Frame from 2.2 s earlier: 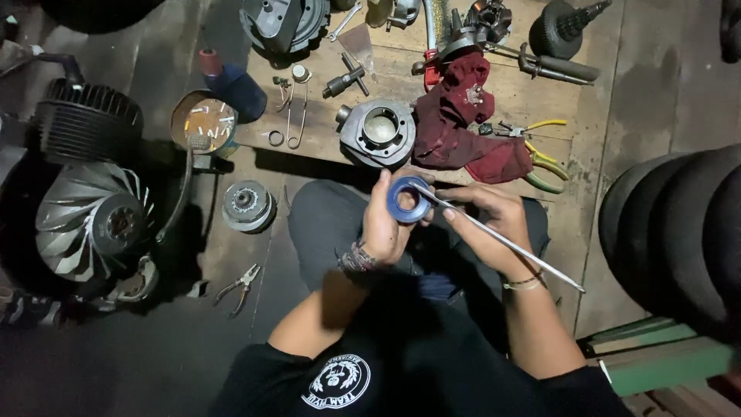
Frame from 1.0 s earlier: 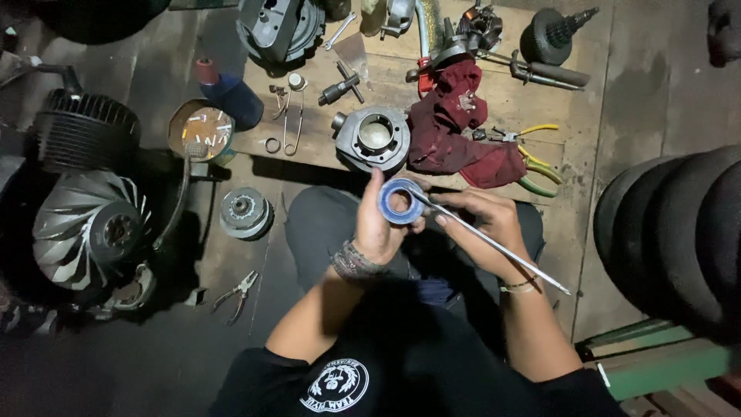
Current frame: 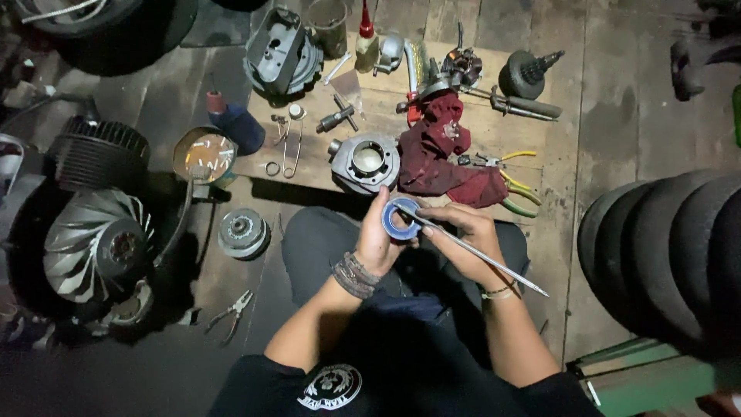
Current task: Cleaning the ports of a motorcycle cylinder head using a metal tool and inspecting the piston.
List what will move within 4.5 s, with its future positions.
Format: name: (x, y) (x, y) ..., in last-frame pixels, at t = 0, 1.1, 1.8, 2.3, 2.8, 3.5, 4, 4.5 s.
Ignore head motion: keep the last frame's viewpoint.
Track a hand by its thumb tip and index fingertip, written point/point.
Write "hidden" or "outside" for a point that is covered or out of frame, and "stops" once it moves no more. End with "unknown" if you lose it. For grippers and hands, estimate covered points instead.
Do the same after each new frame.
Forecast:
blue ring-shaped oil seal: (402, 219) (402, 212) (413, 211) (392, 197) (394, 196) (388, 199) (396, 201) (397, 203)
long thin metal rod tool: (472, 249) (474, 253) (481, 246) (497, 255) (493, 261) (478, 265) (474, 264) (469, 263)
left hand: (377, 184)/(416, 199) (379, 176)/(425, 190) (385, 177)/(434, 189) (362, 166)/(411, 171) (368, 174)/(402, 162) (357, 183)/(391, 168) (370, 188)/(397, 172) (373, 199)/(385, 179)
right hand: (423, 228)/(418, 216) (426, 230)/(425, 212) (433, 227)/(431, 211) (449, 233)/(447, 216) (447, 239)/(446, 223) (429, 240)/(424, 232) (425, 240)/(419, 229) (422, 240)/(418, 229)

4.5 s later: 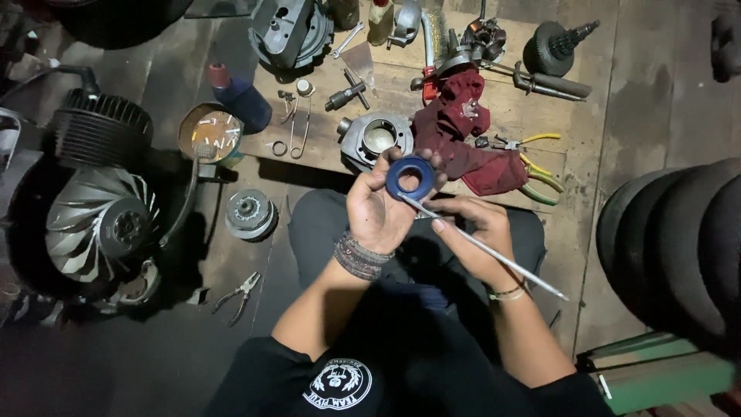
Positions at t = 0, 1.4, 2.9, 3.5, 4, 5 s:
blue ring-shaped oil seal: (410, 180) (407, 185) (400, 199) (392, 191) (403, 203) (380, 185)
long thin metal rod tool: (484, 247) (458, 246) (495, 244) (497, 243) (500, 245) (509, 240)
left hand: (384, 175)/(397, 153) (383, 178)/(388, 166) (366, 154)/(417, 176) (367, 158)/(395, 161) (423, 187)/(426, 184) (343, 151)/(393, 152)
right hand: (435, 221)/(430, 209) (423, 211)/(421, 195) (444, 216)/(436, 202) (446, 217)/(446, 201) (446, 221)/(444, 206) (481, 210)/(454, 202)

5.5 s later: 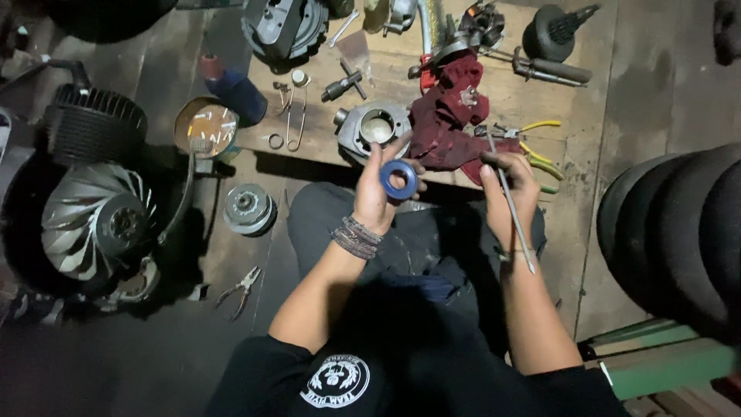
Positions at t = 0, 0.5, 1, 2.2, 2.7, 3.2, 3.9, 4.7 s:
blue ring-shaped oil seal: (398, 180) (414, 182) (417, 177) (422, 158) (409, 174) (404, 175) (406, 185) (397, 184)
long thin metal rod tool: (511, 203) (440, 165) (458, 164) (465, 191) (511, 211) (487, 236) (484, 242) (483, 245)
left hand: (370, 142)/(408, 135) (400, 144)/(423, 156) (406, 136)/(433, 138) (400, 144)/(424, 146) (381, 155)/(419, 146) (368, 151)/(418, 146) (372, 158)/(424, 158) (362, 156)/(418, 159)
right hand: (486, 167)/(485, 158) (432, 151)/(430, 133) (436, 129)/(436, 124) (437, 161)/(437, 145) (494, 172)/(473, 136) (445, 202)/(440, 185) (440, 205)/(440, 193) (441, 209)/(435, 198)

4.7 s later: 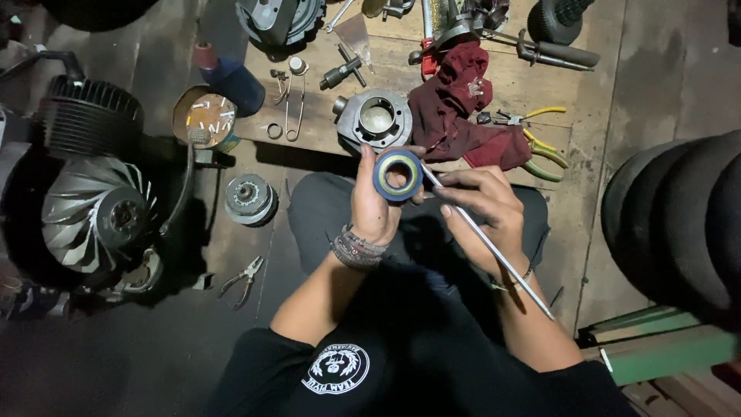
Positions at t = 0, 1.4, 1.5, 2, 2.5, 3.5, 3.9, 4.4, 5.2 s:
blue ring-shaped oil seal: (397, 175) (388, 168) (389, 168) (395, 176) (391, 178) (401, 194) (402, 202) (428, 192) (393, 184)
long thin metal rod tool: (486, 241) (488, 250) (485, 250) (477, 246) (476, 248) (488, 242) (515, 239) (498, 235) (480, 262)
left hand: (360, 146)/(419, 148) (344, 145)/(396, 139) (345, 146)/(397, 138) (355, 150)/(406, 145) (350, 151)/(404, 149) (380, 149)/(426, 179) (369, 140)/(426, 191) (396, 156)/(435, 172) (353, 159)/(417, 160)
right hand: (442, 203)/(437, 191) (445, 207)/(437, 197) (442, 209)/(435, 197) (438, 204)/(430, 194) (436, 208)/(427, 200) (438, 205)/(430, 198) (463, 204)/(443, 198) (447, 195)/(461, 192) (431, 219)/(428, 197)

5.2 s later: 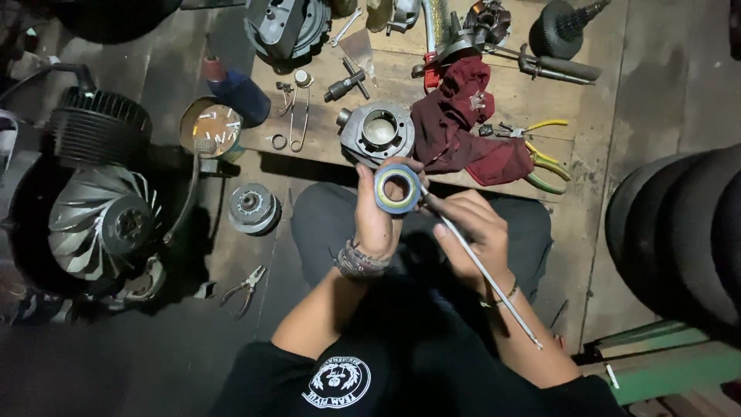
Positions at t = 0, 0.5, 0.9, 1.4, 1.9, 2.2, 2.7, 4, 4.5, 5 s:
blue ring-shaped oil seal: (396, 189) (393, 177) (394, 179) (398, 183) (406, 187) (410, 191) (416, 197) (425, 192) (397, 185) (403, 188)
long thin metal rod tool: (482, 266) (473, 256) (473, 250) (480, 251) (499, 252) (507, 253) (515, 251) (508, 242) (512, 253) (493, 263)
left hand: (357, 163)/(419, 166) (353, 156)/(409, 152) (355, 156)/(413, 149) (356, 158)/(423, 152) (376, 152)/(434, 161) (384, 151)/(438, 167) (396, 138)/(439, 179) (380, 175)/(441, 158) (357, 162)/(409, 158) (363, 168)/(413, 160)
right hand: (433, 223)/(430, 201) (431, 213)/(422, 190) (427, 211)/(421, 187) (435, 212)/(428, 193) (446, 211)/(435, 195) (452, 212)/(441, 199) (453, 210)/(442, 196) (448, 198)/(466, 198) (482, 212)/(442, 186) (449, 209)/(447, 206)

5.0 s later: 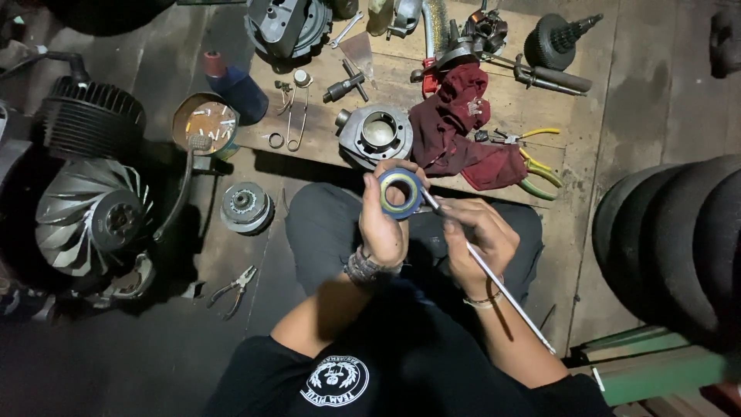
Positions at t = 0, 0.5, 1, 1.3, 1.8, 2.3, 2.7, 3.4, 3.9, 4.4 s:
blue ring-shaped oil seal: (399, 193) (394, 191) (407, 202) (413, 208) (404, 206) (418, 217) (413, 220) (415, 220) (409, 215) (424, 224)
long thin metal rod tool: (487, 270) (481, 267) (491, 263) (498, 259) (507, 250) (520, 239) (526, 232) (526, 234) (525, 236) (517, 234)
left hand: (361, 172)/(411, 167) (358, 173)/(405, 163) (364, 175)/(422, 176) (369, 177)/(433, 182) (362, 171)/(431, 182) (386, 169)/(441, 200) (388, 169)/(440, 206) (391, 168)/(441, 207) (382, 164)/(435, 202) (403, 171)/(447, 202)
right hand: (445, 216)/(443, 212) (435, 215)/(435, 214) (444, 208)/(441, 207) (447, 208)/(444, 205) (447, 209)/(447, 207) (459, 209)/(455, 208) (461, 207)/(456, 207) (463, 207)/(456, 205) (460, 208)/(455, 206) (456, 209)/(449, 207)

